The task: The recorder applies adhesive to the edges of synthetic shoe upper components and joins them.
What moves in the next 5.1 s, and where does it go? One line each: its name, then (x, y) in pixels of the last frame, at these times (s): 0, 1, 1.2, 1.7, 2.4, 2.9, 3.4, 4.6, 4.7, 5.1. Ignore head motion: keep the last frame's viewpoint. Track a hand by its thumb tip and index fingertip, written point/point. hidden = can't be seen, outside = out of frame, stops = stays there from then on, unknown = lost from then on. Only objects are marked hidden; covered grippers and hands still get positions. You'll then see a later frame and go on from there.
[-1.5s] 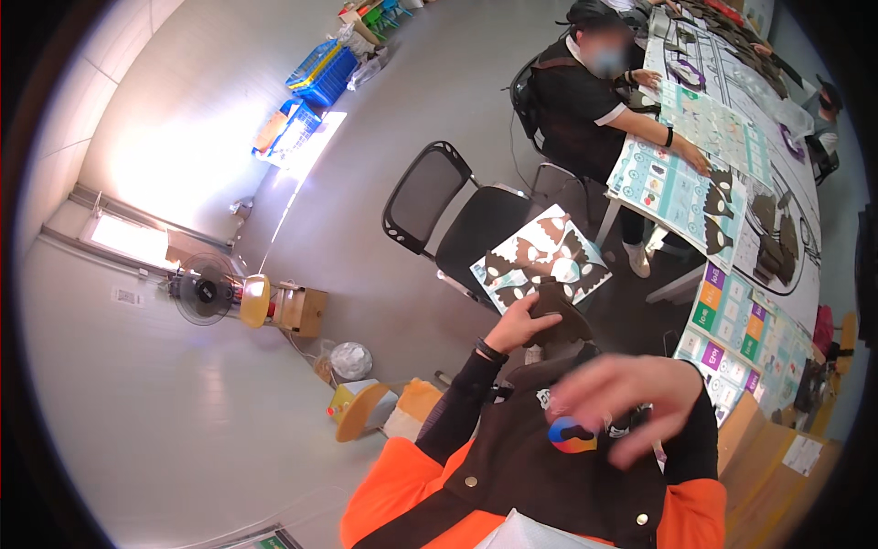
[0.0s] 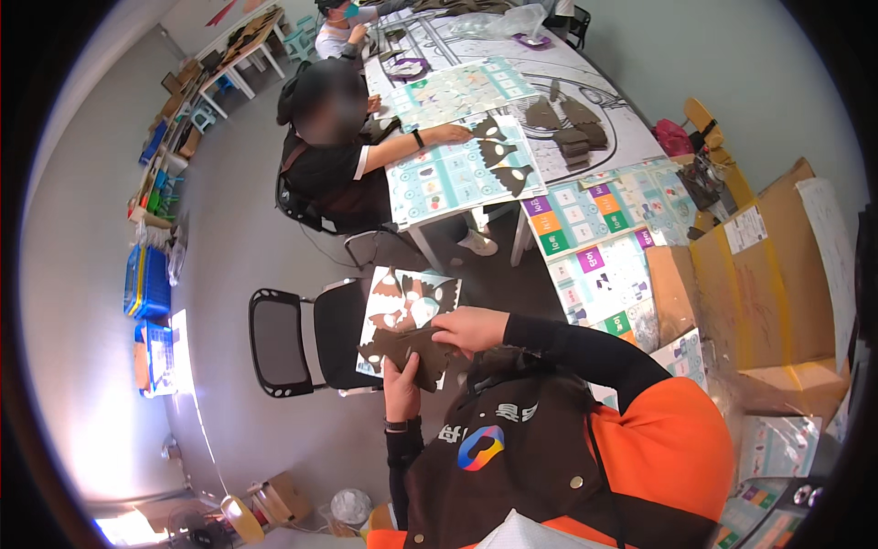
left hand: (416, 356)/(408, 341) (428, 357)/(414, 337) (428, 358)/(413, 337) (437, 356)/(426, 337) stops

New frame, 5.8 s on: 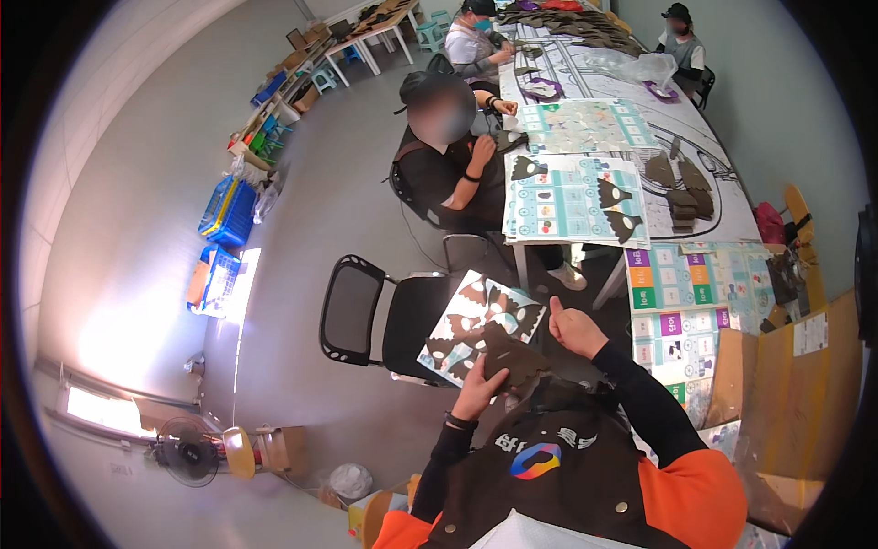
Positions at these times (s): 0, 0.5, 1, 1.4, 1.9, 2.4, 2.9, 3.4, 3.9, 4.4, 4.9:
stack of brown scalloped shoe upper pieces: (513, 360) (515, 361) (515, 356) (522, 350) (511, 360) (482, 358) (473, 371) (496, 353) (503, 355) (556, 371) (531, 356)
left hand: (506, 369)/(501, 353) (508, 371)/(504, 354) (512, 367)/(509, 350) (519, 365)/(517, 346) (507, 359)/(501, 343) (480, 360)/(476, 346) (471, 373)/(465, 363) (494, 355)/(489, 342) (502, 360)/(495, 341) (544, 374)/(543, 362) (527, 361)/(523, 349)
right hand: (554, 299)/(560, 338) (552, 305)/(562, 341) (571, 332)/(576, 333) (542, 359)/(547, 354) (605, 278)/(643, 257) (632, 232)/(671, 227) (648, 348)/(644, 356) (672, 301)/(684, 292) (714, 238)/(711, 229) (641, 297)/(625, 281) (636, 274)/(622, 269)

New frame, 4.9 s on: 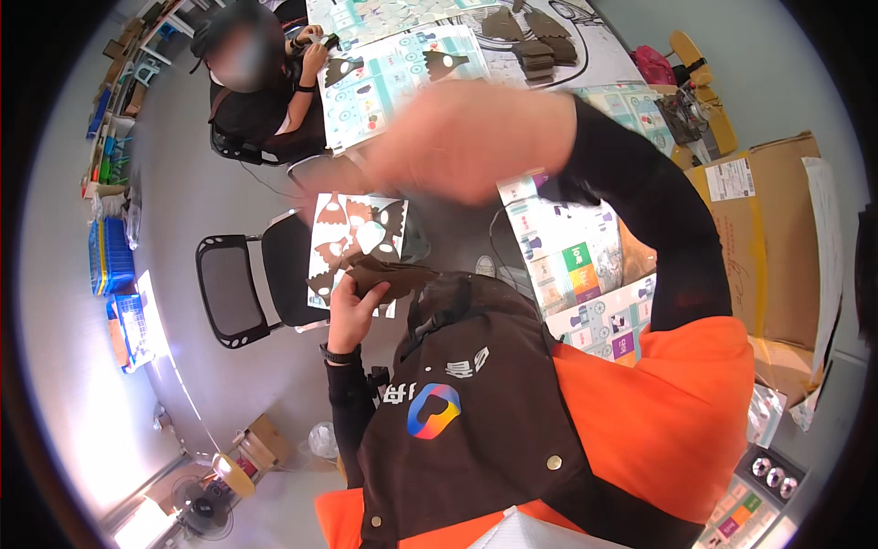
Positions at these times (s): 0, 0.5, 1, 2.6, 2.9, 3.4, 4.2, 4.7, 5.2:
stack of brown scalloped shoe upper pieces: (388, 277) (318, 289) (341, 285) (431, 287) (438, 276) (494, 312) (573, 384) (583, 364) (583, 369)
left hand: (385, 284)/(378, 272) (322, 297)/(310, 287) (343, 294)/(330, 281) (421, 296)/(413, 283) (439, 288)/(432, 273) (484, 323)/(491, 302) (569, 378)/(578, 373) (574, 364)/(584, 352) (575, 365)/(577, 351)
right hand: (447, 167)/(418, 169) (577, 212)/(557, 241) (533, 181)/(514, 165) (487, 249)/(499, 258) (461, 273)/(451, 265) (496, 330)/(507, 316) (572, 383)/(578, 373) (574, 365)/(590, 352) (577, 366)/(583, 358)

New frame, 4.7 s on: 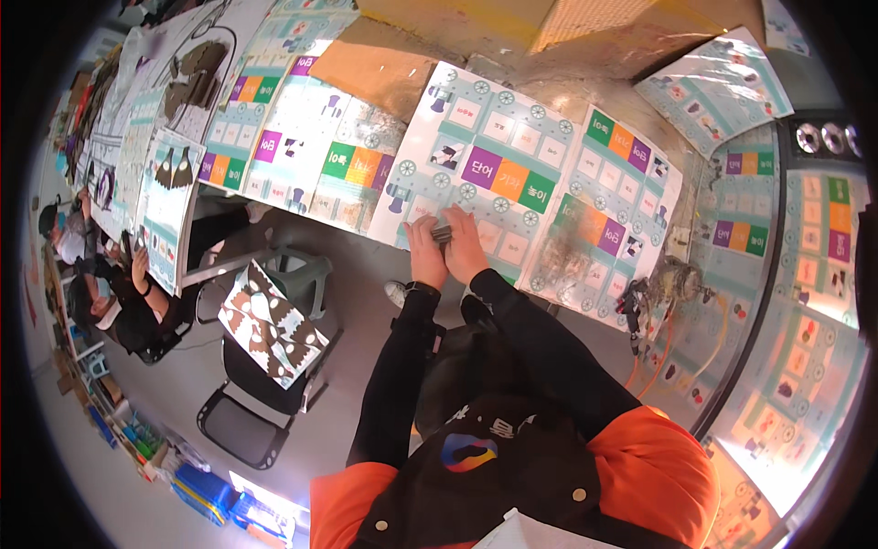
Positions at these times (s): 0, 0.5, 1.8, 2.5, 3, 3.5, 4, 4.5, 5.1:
stack of brown scalloped shoe upper pieces: (442, 233) (445, 238) (372, 144) (366, 101) stops
bundle of narrow brown strips: hidden hidden (203, 100) (203, 100) (203, 100) (216, 100) (209, 102) (245, 96) (241, 97)
left hand: (446, 238)/(437, 220) (444, 240)/(434, 225) (246, 238)/(243, 237) (220, 115)/(212, 114) (220, 113)/(209, 122) (227, 116)/(224, 126) (222, 118)/(224, 123) (261, 117)/(267, 118) (249, 114)/(246, 112)
right hand: (450, 238)/(445, 212) (449, 237)/(449, 224) (384, 140)/(399, 138) (408, 131)/(419, 117) (397, 176)/(402, 173) (382, 169)/(389, 166) (379, 178)/(386, 178) (289, 128)/(295, 135) (270, 103)/(273, 109)

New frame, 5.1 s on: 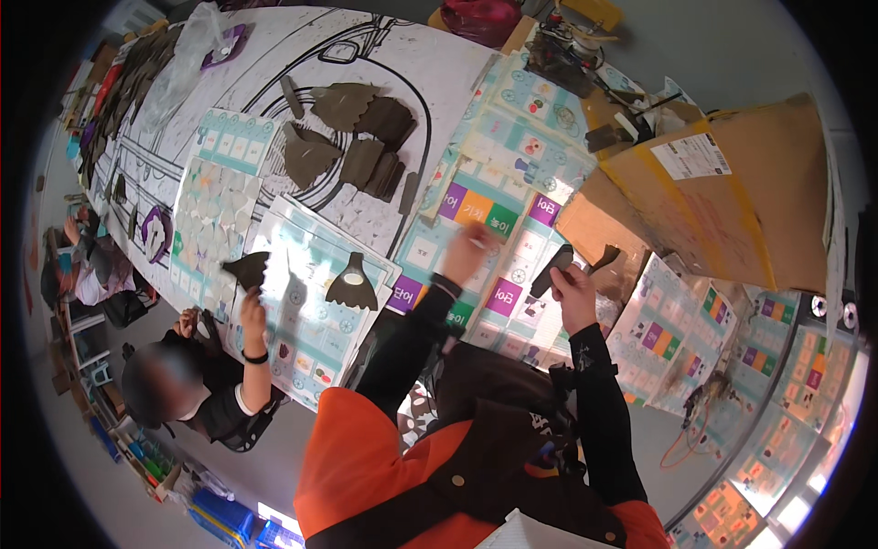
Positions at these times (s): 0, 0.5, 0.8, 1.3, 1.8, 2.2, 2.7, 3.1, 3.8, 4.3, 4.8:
bundle of narrow brown strips: (551, 272) (585, 303) (610, 324) (629, 371) (613, 360) (619, 363) (645, 394) (623, 375) (622, 370) (619, 377) (635, 455)
thin bundle of narrow brown strips: (407, 192) (407, 199) (583, 306) (624, 371) (607, 358) (613, 362) (635, 389) (615, 372) (614, 368) (610, 373) (625, 444)
left hand: (492, 247)/(483, 239) (412, 207)/(409, 206) (557, 304)/(564, 293) (610, 362)/(614, 354) (595, 354)/(600, 346) (598, 356)/(604, 348) (616, 374)/(612, 371) (605, 369)/(605, 351) (596, 373)/(600, 345) (592, 369)/(596, 346) (605, 430)/(608, 423)
right hand: (555, 270)/(556, 278) (583, 301)/(583, 305) (599, 315)/(597, 318) (617, 359)/(616, 347) (604, 355)/(606, 342) (607, 359)/(608, 347) (635, 380)/(639, 378) (611, 368)/(611, 360) (603, 369)/(605, 357) (604, 371)/(605, 362) (620, 434)/(625, 430)

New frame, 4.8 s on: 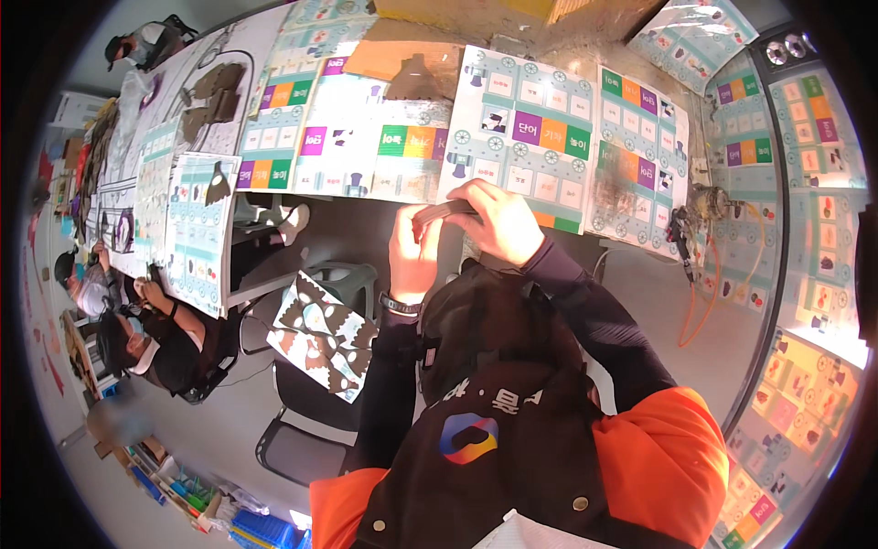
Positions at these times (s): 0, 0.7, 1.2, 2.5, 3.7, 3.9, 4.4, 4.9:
bundle of narrow brown strips: (442, 211) (523, 209) (501, 193) (501, 296) (609, 224) (604, 241) (617, 261) (608, 268)
thin bundle of narrow brown strips: (442, 214) (522, 211) (501, 196) (501, 299) (610, 226) (604, 243) (617, 263) (608, 272)
left hand: (437, 223)/(431, 209) (256, 342)/(229, 352) (361, 325)/(348, 305) (437, 344)/(418, 324) (593, 362)/(565, 343) (577, 315)/(546, 304) (605, 292)/(598, 253) (606, 287)/(601, 258)
right hand: (458, 220)/(454, 205) (526, 218)/(531, 205) (507, 196)/(509, 181) (506, 303)/(500, 285) (617, 230)/(614, 217) (614, 247)/(611, 232) (631, 261)/(622, 255) (618, 280)/(617, 260)

